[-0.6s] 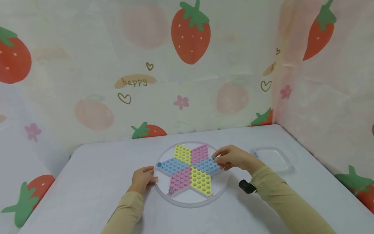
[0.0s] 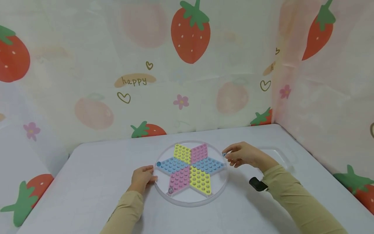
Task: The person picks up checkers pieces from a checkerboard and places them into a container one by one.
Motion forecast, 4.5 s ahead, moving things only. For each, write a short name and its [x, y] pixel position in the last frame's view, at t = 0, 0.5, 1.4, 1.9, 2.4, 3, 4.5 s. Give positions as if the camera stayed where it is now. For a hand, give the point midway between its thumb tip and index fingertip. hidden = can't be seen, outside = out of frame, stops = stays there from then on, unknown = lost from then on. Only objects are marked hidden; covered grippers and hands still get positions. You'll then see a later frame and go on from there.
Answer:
clear glass marble with dark swirl: [224, 155] [237, 152] [262, 151] [264, 153] hidden hidden hidden
right hand: [219, 153] [231, 149] [253, 149] [256, 152] [255, 156] [251, 145] [217, 148]

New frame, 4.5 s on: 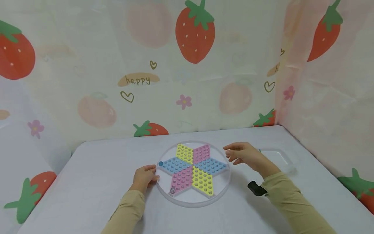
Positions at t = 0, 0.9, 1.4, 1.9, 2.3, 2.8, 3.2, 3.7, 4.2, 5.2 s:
clear glass marble: [172, 190] [172, 190] [172, 190] [172, 190] [172, 190] [172, 190] [175, 188] [190, 179] [211, 174] [242, 159]
right hand: [220, 149] [195, 165] [181, 175] [172, 183] [170, 186] [170, 188] [173, 184] [187, 174] [206, 169] [234, 156]

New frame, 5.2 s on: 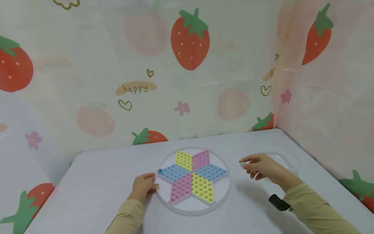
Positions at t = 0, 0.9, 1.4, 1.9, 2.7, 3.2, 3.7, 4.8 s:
clear glass marble: [242, 164] [261, 154] [265, 154] [265, 159] hidden hidden hidden hidden
right hand: [234, 161] [251, 152] [256, 152] [256, 156] [255, 155] [246, 146] [235, 144] [208, 145]

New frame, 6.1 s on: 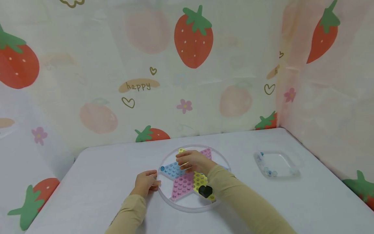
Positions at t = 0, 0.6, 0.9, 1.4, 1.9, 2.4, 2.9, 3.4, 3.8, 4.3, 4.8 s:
blue glass marble: [162, 168] [162, 168] [162, 168] [162, 168] [163, 168] [164, 168] [171, 165] [181, 163] [189, 162] [196, 162] [207, 160]
right hand: [175, 155] [164, 163] [162, 163] [161, 165] [161, 165] [162, 166] [169, 163] [179, 160] [185, 159] [193, 158] [202, 157]

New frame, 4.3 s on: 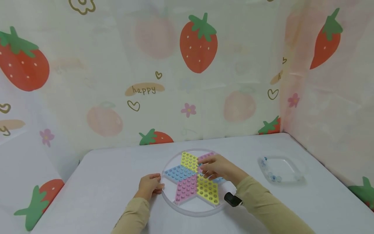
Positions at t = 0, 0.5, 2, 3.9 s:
blue glass marble: [200, 165] [211, 163] [240, 164] hidden
right hand: [196, 162] [206, 160] [233, 160] unknown

